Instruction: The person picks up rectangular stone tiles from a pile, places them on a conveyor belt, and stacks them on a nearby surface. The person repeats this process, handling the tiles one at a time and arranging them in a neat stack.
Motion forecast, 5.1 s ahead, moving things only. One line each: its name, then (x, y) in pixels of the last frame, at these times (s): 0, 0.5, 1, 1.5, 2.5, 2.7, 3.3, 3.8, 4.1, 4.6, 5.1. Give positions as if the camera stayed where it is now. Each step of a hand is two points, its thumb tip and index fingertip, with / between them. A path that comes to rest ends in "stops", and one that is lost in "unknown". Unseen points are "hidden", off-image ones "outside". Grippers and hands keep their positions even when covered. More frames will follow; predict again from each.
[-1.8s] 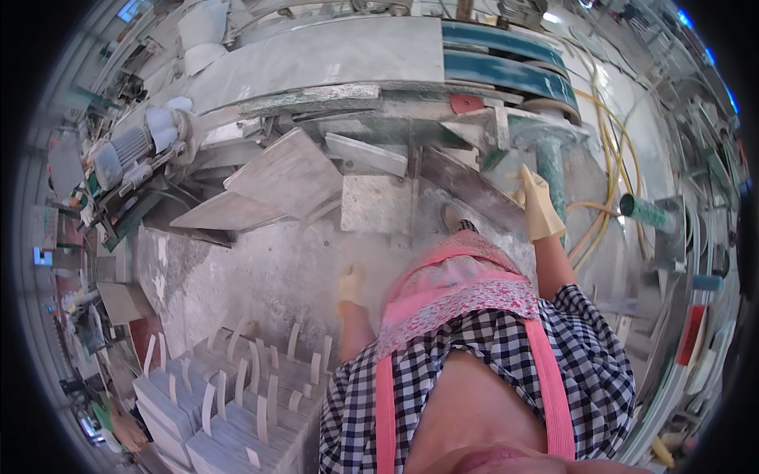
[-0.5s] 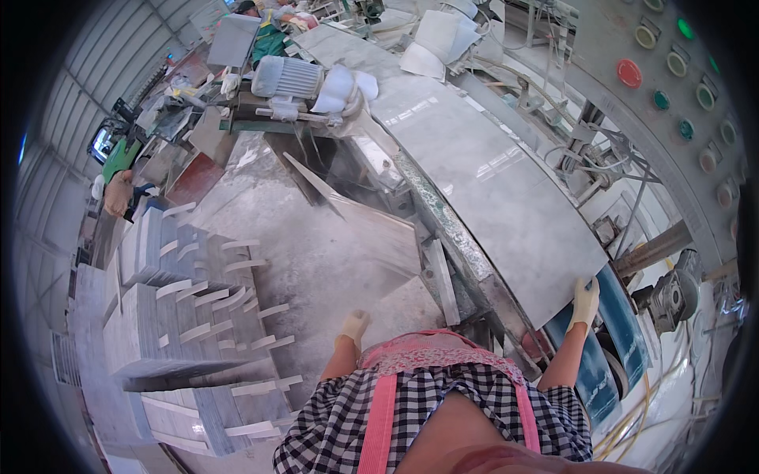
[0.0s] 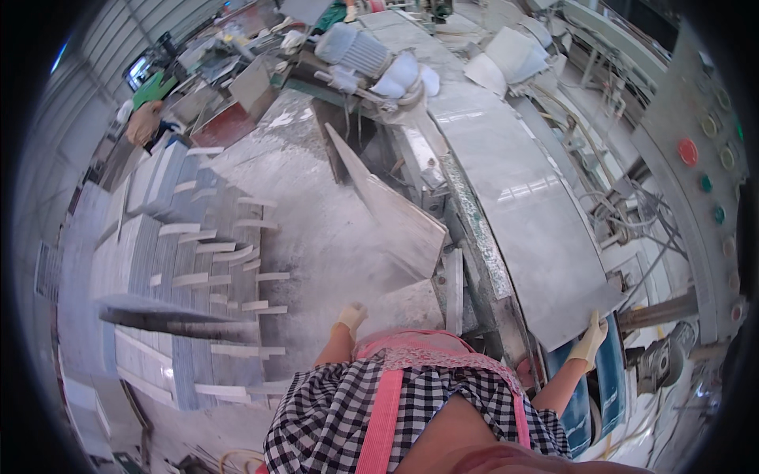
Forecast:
bunch of grey marble tiles: (579, 318) (579, 318) (587, 347) (584, 352) (598, 347) (596, 331) (595, 311) stops
grey marble tile: hidden hidden hidden (568, 315) (566, 304) (566, 282) (587, 308) hidden hidden hidden hidden
grey marble tile: hidden hidden hidden hidden hidden (577, 274) (577, 274) (558, 271) (569, 279) (608, 307) hidden
left hand: (365, 306)/(363, 308) (364, 311)/(364, 314) (395, 275)/(398, 274) (563, 314)/(564, 304) (573, 312)/(583, 281) (578, 277)/(578, 266) (576, 299)/(581, 272) (552, 278)/(558, 247) (564, 253)/(565, 254) (556, 265)/(558, 243) (541, 237)/(535, 219)
right hand: (596, 306)/(596, 304) (585, 317)/(589, 309) (593, 353)/(605, 342) (585, 356)/(594, 349) (584, 358)/(595, 350) (584, 341)/(593, 333) (575, 322)/(594, 316) (574, 324)/(589, 318) (581, 316)/(587, 324) (580, 320)/(589, 324) (579, 324)/(590, 326)

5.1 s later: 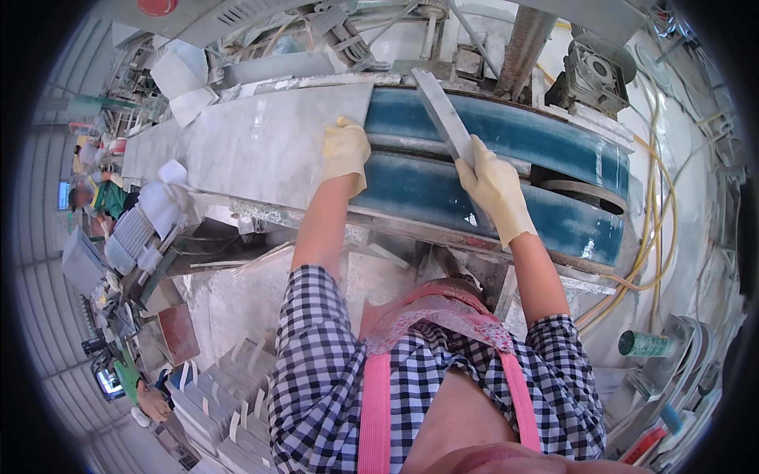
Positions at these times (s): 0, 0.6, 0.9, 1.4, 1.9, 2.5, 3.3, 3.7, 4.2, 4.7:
bunch of grey marble tiles: (454, 135) (456, 140) (457, 143) (463, 142) (458, 145) (458, 147) (427, 208) (436, 206) (438, 211) (447, 202)
grey marble tile: (347, 140) (448, 143) (448, 145) hidden hidden hidden hidden hidden hidden hidden
grey marble tile: hidden (306, 148) (306, 148) (310, 144) (411, 172) (441, 160) hidden hidden hidden hidden
left hand: (353, 131)/(332, 127) (436, 128)/(446, 129) (339, 137)/(320, 127) (324, 139)/(309, 127) (408, 147)/(415, 137) (355, 219)/(368, 207) (363, 207)/(337, 167) (371, 209)/(364, 161) (378, 214)/(368, 164) (386, 218)/(374, 183)
right hand: (461, 161)/(476, 145) (452, 159)/(480, 134) (460, 162)/(483, 138) (471, 162)/(491, 137) (458, 159)/(482, 148) (449, 149)/(473, 125) (424, 216)/(408, 171) (495, 244)/(539, 195) (492, 236)/(529, 190) (503, 236)/(530, 206)

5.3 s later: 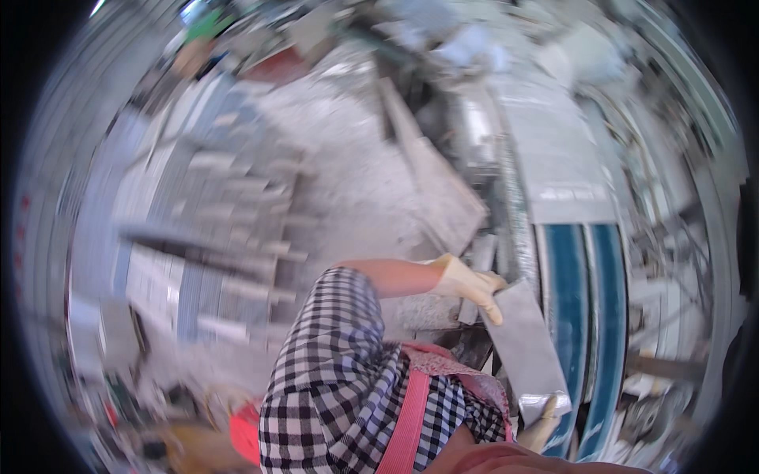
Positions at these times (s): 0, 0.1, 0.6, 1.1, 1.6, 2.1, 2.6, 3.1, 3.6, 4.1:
bunch of grey marble tiles: (525, 348) (487, 328) (261, 342) (190, 348) (165, 325) (142, 327) (129, 289) (128, 258) (133, 284) (142, 283)
left hand: (496, 326)/(507, 300) (437, 317)/(445, 289) (228, 376)/(233, 367) (173, 384)/(175, 373) (149, 353)/(153, 345) (129, 348)/(132, 342) (118, 310)/(123, 308) (126, 280)/(124, 277) (133, 310)/(136, 306) (132, 302)/(137, 305)
right hand: (558, 400)/(551, 389) (531, 365)/(531, 359) (262, 319)/(277, 304) (183, 318)/(193, 312) (158, 308)/(165, 296) (135, 310)/(144, 301) (118, 264)/(128, 256) (123, 241)/(122, 233) (123, 266)/(128, 251) (128, 251)/(138, 250)

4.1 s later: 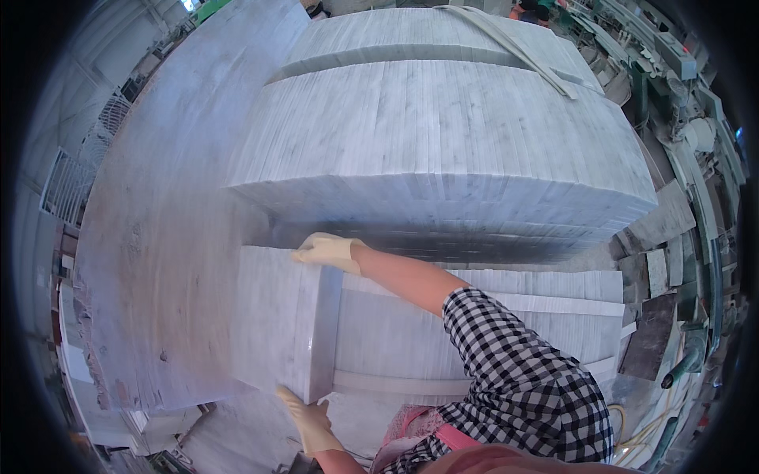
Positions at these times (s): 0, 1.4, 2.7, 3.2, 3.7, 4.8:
bunch of grey marble tiles: (311, 329) (338, 318) (338, 294) stops
left hand: (291, 381)/(282, 384) (326, 378)/(313, 375) (322, 343)/(309, 329) (420, 380)/(421, 363) (542, 309)/(543, 287) (627, 290)/(613, 284)
right hand: (291, 257)/(300, 257) (316, 277)/(320, 265) (508, 400)/(506, 392) (531, 432)/(527, 432) (568, 463)/(563, 459) (624, 416)/(624, 412)

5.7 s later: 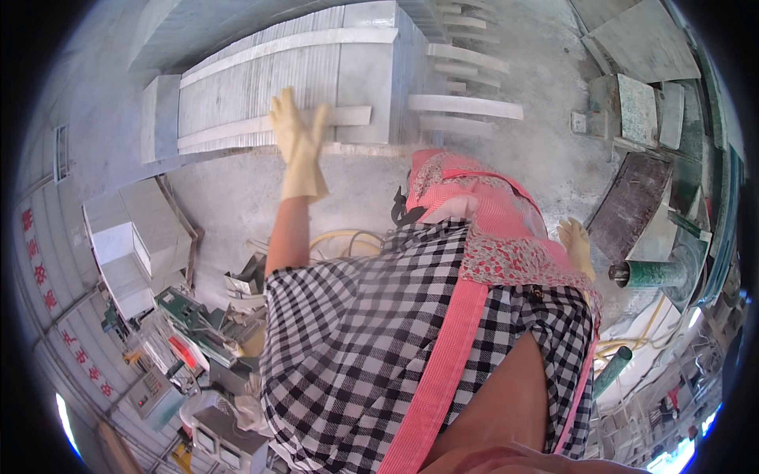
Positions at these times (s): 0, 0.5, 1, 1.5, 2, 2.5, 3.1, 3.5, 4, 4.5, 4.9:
left hand: (326, 103)/(286, 85) (368, 110)/(319, 84) (371, 59)/(336, 38) (365, 61)/(332, 44) (344, 88)/(310, 78) (346, 60)/(327, 38) (308, 51)/(291, 37) (325, 68)/(317, 51) (431, 128)/(434, 115) (453, 70)/(450, 64) (493, 36)/(490, 33)
right hand: (573, 221)/(568, 218) (571, 204)/(564, 202) (565, 200)/(558, 200) (555, 216)/(554, 216) (556, 169)/(549, 171) (549, 211)/(546, 212) (518, 233)/(514, 232) (515, 252)/(522, 249) (524, 243)/(524, 235) (577, 181)/(570, 180) (624, 146)/(612, 142)

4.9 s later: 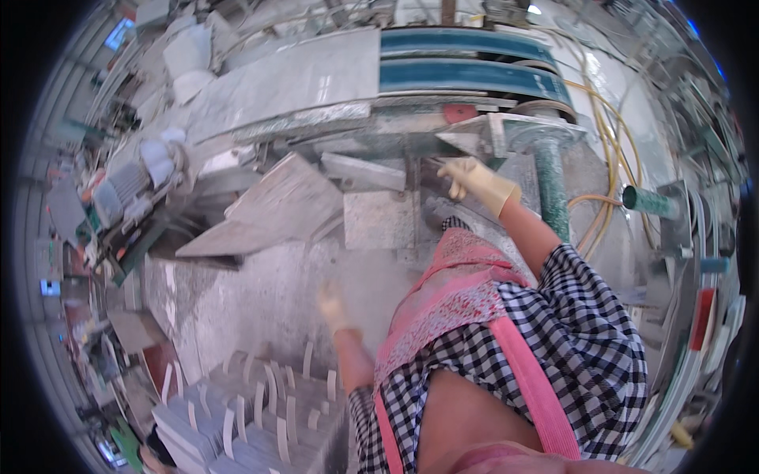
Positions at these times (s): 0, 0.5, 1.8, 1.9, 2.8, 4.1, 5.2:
bunch of grey marble tiles: (370, 63) (370, 63) (391, 65) (404, 57) (392, 43) (357, 40) (355, 42)
grey marble tile: hidden (353, 63) (353, 63) (353, 63) (346, 82) (354, 42) hidden
grey marble tile: hidden hidden hidden hidden hidden (313, 98) (359, 60)
left hand: (334, 283)/(328, 277) (365, 315)/(361, 321) (324, 311)/(327, 318) (303, 288)/(307, 294) (363, 91)/(337, 74) (327, 94)/(305, 77) (297, 94)/(281, 84)
right hand: (448, 170)/(442, 178) (402, 70)/(403, 64) (399, 66)/(401, 60) (411, 63)/(413, 59) (409, 76)/(409, 71) (377, 70)/(382, 67) (374, 65)/(383, 61)

